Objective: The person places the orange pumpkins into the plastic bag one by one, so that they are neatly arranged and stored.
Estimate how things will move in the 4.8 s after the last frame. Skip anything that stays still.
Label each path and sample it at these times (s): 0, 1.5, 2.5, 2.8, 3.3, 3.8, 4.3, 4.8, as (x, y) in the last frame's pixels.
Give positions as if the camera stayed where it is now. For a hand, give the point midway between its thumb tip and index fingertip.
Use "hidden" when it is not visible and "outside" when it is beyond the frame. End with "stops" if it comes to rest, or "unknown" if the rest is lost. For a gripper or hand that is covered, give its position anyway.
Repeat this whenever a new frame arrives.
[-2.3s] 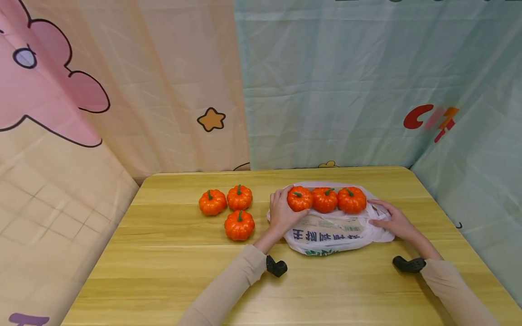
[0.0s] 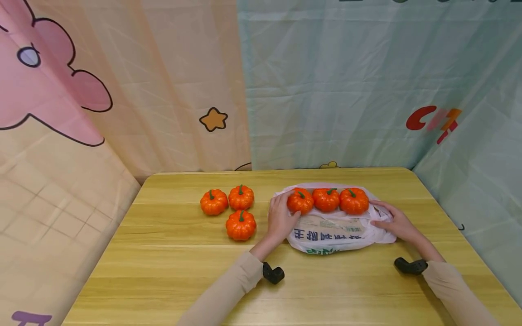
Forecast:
left hand: (295, 202) (221, 195) (203, 205) (206, 205) stops

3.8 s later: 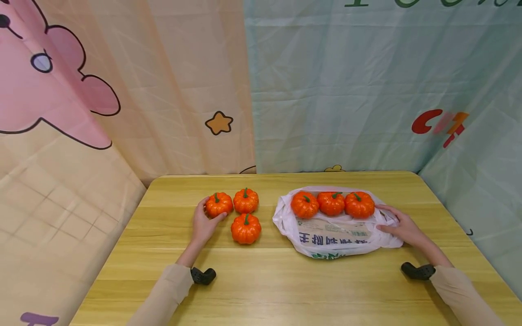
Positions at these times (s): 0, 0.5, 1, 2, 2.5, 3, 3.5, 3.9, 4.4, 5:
small orange pumpkin: (219, 206) (218, 206) (217, 204) (244, 200) (278, 206) (305, 209) (325, 208) (343, 217) (355, 220) (359, 225)
left hand: (214, 206) (213, 206) (212, 204) (239, 202) (273, 205) (300, 208) (322, 207) (340, 216) (353, 219) (358, 226)

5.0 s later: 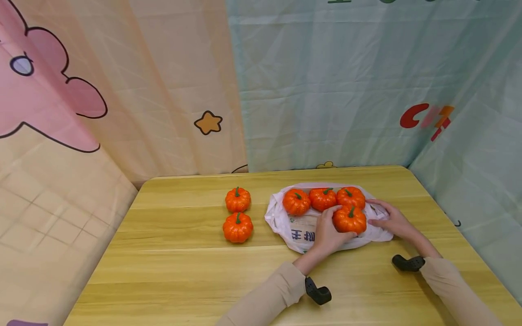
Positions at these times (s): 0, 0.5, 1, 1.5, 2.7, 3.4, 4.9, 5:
small orange pumpkin: (349, 220) (353, 225) (356, 226) stops
left hand: (349, 221) (353, 226) (356, 228) (356, 227) (342, 221) (305, 210) (233, 217) (231, 218)

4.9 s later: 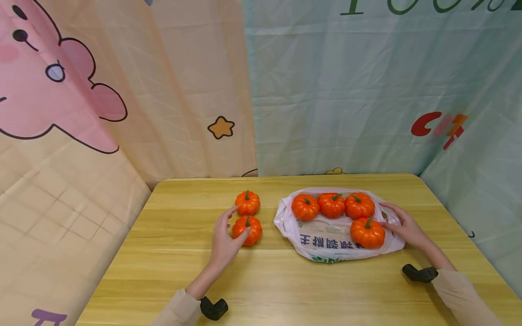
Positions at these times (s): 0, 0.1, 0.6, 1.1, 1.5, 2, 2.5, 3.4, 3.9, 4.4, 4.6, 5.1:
small orange pumpkin: (247, 231) (247, 231) (247, 230) (247, 230) (247, 231) (247, 230) (253, 227) (288, 220) (310, 217) (330, 225) (334, 228) (338, 230)
left hand: (242, 219) (241, 220) (240, 226) (244, 229) (245, 229) (245, 229) (252, 226) (287, 219) (310, 217) (330, 223) (335, 226) (338, 229)

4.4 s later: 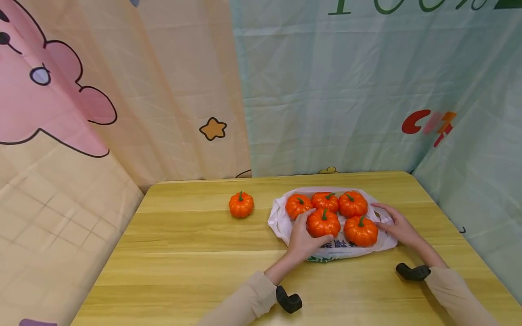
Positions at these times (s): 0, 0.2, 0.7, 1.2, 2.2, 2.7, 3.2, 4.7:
left hand: (323, 222) (328, 225) (332, 228) (330, 230) (320, 220) (298, 209) (269, 202) (238, 203)

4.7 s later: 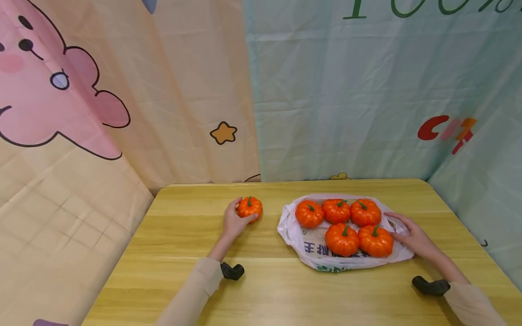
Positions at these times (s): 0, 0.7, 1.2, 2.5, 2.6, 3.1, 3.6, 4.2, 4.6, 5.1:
small orange pumpkin: (250, 209) (250, 209) (251, 210) (256, 209) (258, 208) (279, 212) (298, 223) (310, 231) (313, 236) (312, 238)
left hand: (246, 207) (247, 207) (248, 209) (253, 207) (255, 207) (275, 210) (296, 221) (309, 229) (312, 233) (312, 235)

